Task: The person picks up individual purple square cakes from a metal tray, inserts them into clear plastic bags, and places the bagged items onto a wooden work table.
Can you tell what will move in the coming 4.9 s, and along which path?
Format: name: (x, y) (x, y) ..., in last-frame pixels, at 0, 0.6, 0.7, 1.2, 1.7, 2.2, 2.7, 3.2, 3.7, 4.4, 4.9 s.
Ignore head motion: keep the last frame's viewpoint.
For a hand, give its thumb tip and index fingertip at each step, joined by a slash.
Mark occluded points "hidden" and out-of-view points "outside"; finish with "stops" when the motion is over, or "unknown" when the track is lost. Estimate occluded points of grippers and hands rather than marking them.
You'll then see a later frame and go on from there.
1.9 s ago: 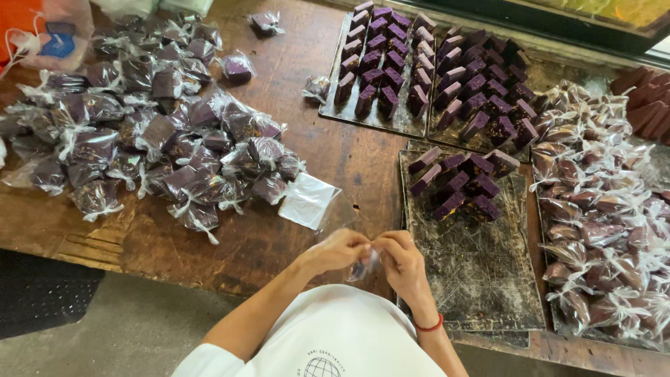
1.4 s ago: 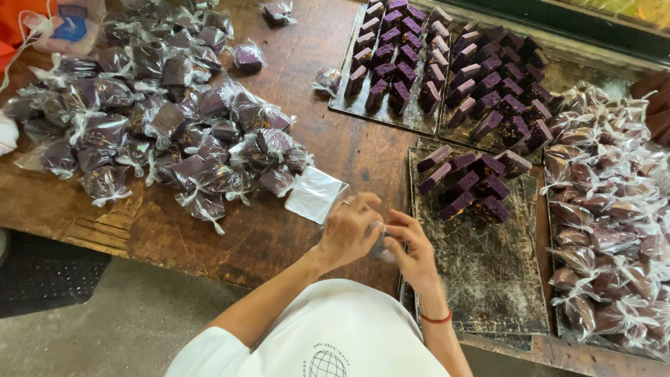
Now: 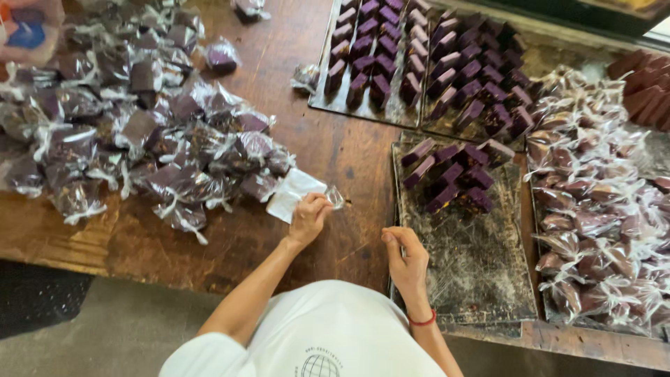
purple square cake: (443, 199) (443, 199) (443, 199) (443, 199) (443, 199) (443, 199) (454, 197) (392, 221) (375, 233) (369, 248) (365, 257)
clear plastic bag: (331, 198) (432, 220) (439, 215) (404, 241) (402, 232) (378, 235) (346, 226) (369, 230) (367, 238) (365, 246) (364, 252)
left hand: (331, 208)/(330, 205) (386, 227)/(392, 221) (375, 214)/(383, 206) (383, 208)/(375, 160) (383, 213)/(379, 210) (372, 232)/(372, 230) (348, 228)/(350, 209) (372, 236)/(376, 209) (366, 238)/(372, 204) (373, 248)/(392, 220) (357, 232)/(360, 225)
right hand: (387, 233)/(386, 229) (453, 215)/(446, 218) (462, 217)/(453, 219) (421, 233)/(416, 239) (423, 228)/(431, 222) (409, 227)/(415, 223) (460, 197)/(471, 189) (393, 231)/(405, 214) (381, 241)/(383, 222) (374, 237)/(378, 224) (385, 244)/(381, 242)

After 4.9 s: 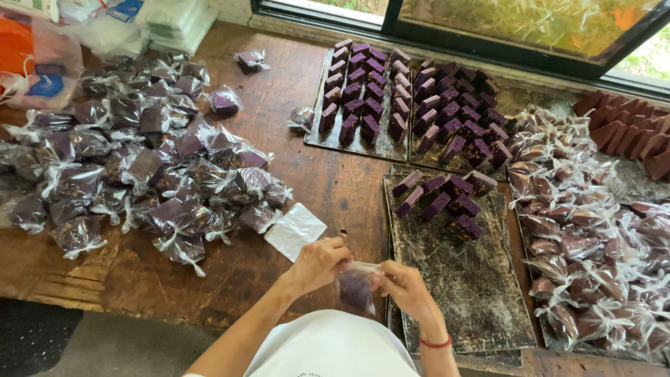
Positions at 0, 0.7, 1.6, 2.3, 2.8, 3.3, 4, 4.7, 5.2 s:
purple square cake: (355, 289) (351, 257) (355, 283) (210, 174) (188, 166) stops
purple square cake: (466, 227) (466, 227) (466, 227) (466, 227) (466, 227) (466, 227) (466, 227) (458, 223) (371, 248)
clear plastic bag: (355, 285) (351, 257) (355, 283) (210, 174) (188, 166) stops
clear plastic bag: hidden hidden hidden hidden hidden (332, 243) (369, 267) (339, 252) (364, 268)
left hand: (346, 264)/(349, 257) (350, 252)/(353, 259) (362, 266)/(366, 266) (253, 202)/(247, 194) (307, 228)/(302, 225) (342, 232)/(343, 235) (366, 255)/(369, 261) (338, 256)/(343, 245) (357, 261)/(362, 234)
right hand: (374, 276)/(370, 274) (367, 279)/(359, 272) (370, 274)/(367, 262) (384, 265)/(379, 260) (385, 269)/(381, 264) (376, 263)/(373, 256) (375, 265)/(375, 263) (451, 229)/(463, 218) (375, 265)/(383, 246)

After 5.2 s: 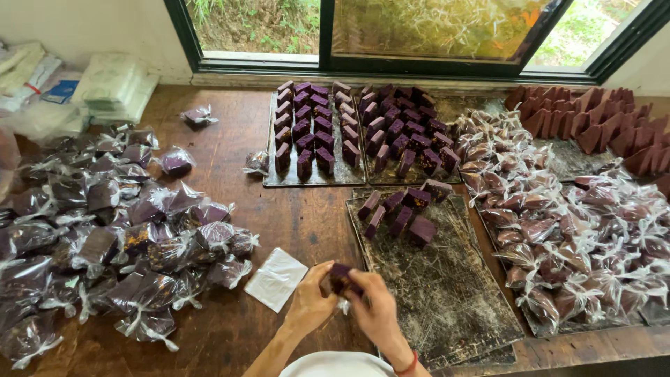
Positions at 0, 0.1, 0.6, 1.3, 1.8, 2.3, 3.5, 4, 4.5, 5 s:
purple square cake: (341, 279) (335, 284) (339, 296) (323, 258) (318, 283) (346, 317) (334, 308) (224, 256) (172, 232) (172, 232)
clear plastic bag: (341, 297) (335, 297) (341, 292) (324, 260) (320, 283) (347, 313) (334, 305) (224, 256) (172, 232) (172, 232)
left hand: (334, 293)/(334, 263) (333, 295)/(332, 267) (341, 307)/(349, 277) (317, 280)/(319, 276) (323, 292)/(325, 299) (339, 297)/(336, 295) (336, 294)/(334, 292) (211, 254)/(207, 249) (272, 257)/(268, 256) (279, 244)/(277, 236)
right hand: (350, 293)/(353, 273) (344, 306)/(340, 283) (341, 298)/(346, 283) (357, 285)/(352, 284) (336, 318)/(328, 314) (347, 287)/(341, 285) (341, 296)/(340, 292) (365, 284)/(366, 274) (358, 291)/(356, 285) (353, 298)/(351, 292)

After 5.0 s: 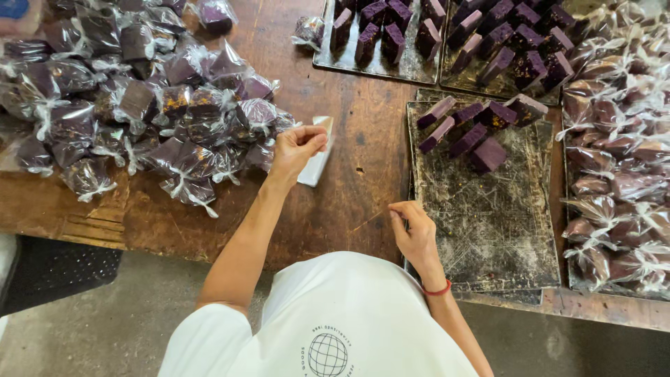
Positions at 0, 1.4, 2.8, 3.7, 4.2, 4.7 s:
purple square cake: (488, 155) (480, 150) (389, 205) (379, 233) (383, 192) (387, 231)
clear plastic bag: (320, 138) (343, 199) (378, 205) (378, 225) (381, 189) (388, 227)
left hand: (323, 139)/(322, 130) (340, 201)/(350, 189) (381, 214)/(397, 182) (368, 207)/(369, 204) (364, 196)/(360, 195) (384, 215)/(383, 209)
right hand: (394, 213)/(392, 206) (470, 149)/(502, 120) (387, 211)/(395, 192) (399, 216)/(397, 218) (390, 224)/(387, 218) (397, 208)/(392, 202)

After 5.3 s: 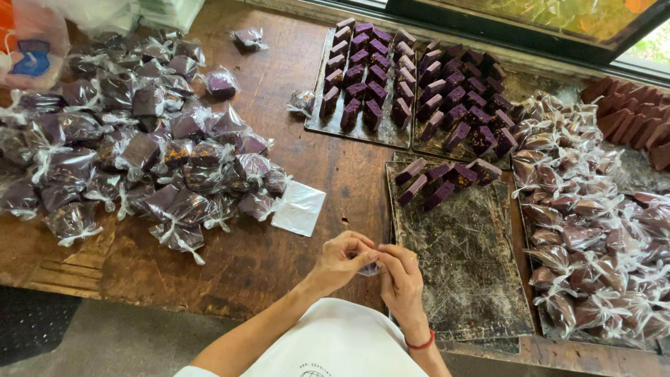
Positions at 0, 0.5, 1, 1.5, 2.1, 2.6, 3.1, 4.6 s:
purple square cake: (367, 266) (199, 136) (189, 131) hidden hidden hidden hidden hidden
purple square cake: (412, 190) (412, 190) (412, 190) (412, 190) (412, 190) (412, 190) (412, 190) (365, 239)
clear plastic bag: (367, 266) (199, 136) (189, 131) hidden hidden hidden hidden hidden
clear plastic bag: hidden hidden hidden hidden (363, 267) (372, 261) (377, 248) (352, 251)
stack of clear plastic bags: (298, 208) (298, 208) (304, 214) (337, 237) (352, 280) (362, 283) (356, 291) (356, 291)
left hand: (372, 253)/(373, 256) (232, 180)/(211, 169) (297, 205)/(292, 205) (350, 232)/(352, 223) (362, 253)/(363, 248) (362, 255)/(362, 248) (361, 254)/(360, 252) (352, 255)/(355, 224)
right hand: (381, 260)/(380, 251) (402, 260)/(399, 253) (396, 263)/(393, 257) (384, 258)/(391, 241) (376, 261)/(378, 260) (380, 262)/(384, 258) (385, 259)/(398, 245) (371, 244)/(376, 226)

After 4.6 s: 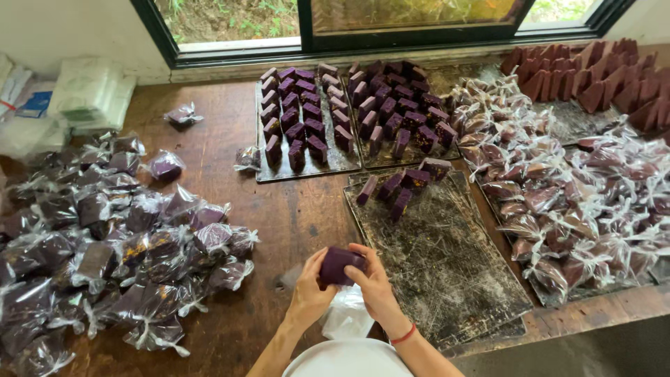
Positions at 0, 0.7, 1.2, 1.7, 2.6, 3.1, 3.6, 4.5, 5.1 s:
purple square cake: (340, 266) (336, 287) (339, 289) (341, 307) hidden hidden (327, 310) hidden hidden
clear plastic bag: (333, 281) (339, 293) (339, 288) (342, 300) (344, 301) (330, 293) (328, 308) hidden hidden
stack of clear plastic bags: (348, 316) (348, 316) (348, 316) (348, 316) (348, 316) (348, 316) (348, 316) (344, 316) (338, 306)
left hand: (335, 285)/(328, 253) (327, 298)/(333, 268) (329, 296)/(341, 268) (325, 281)/(322, 282) (342, 301)/(341, 311) (330, 284)/(326, 280) (329, 282)/(330, 284) (333, 288)/(330, 288) (321, 283)/(324, 279)
right hand: (349, 268)/(349, 248) (341, 299)/(335, 274) (346, 287)/(346, 272) (355, 282)/(358, 284) (349, 290)/(342, 286) (343, 295)/(339, 284) (349, 301)/(346, 297) (396, 276)/(390, 277) (388, 283)/(382, 284)

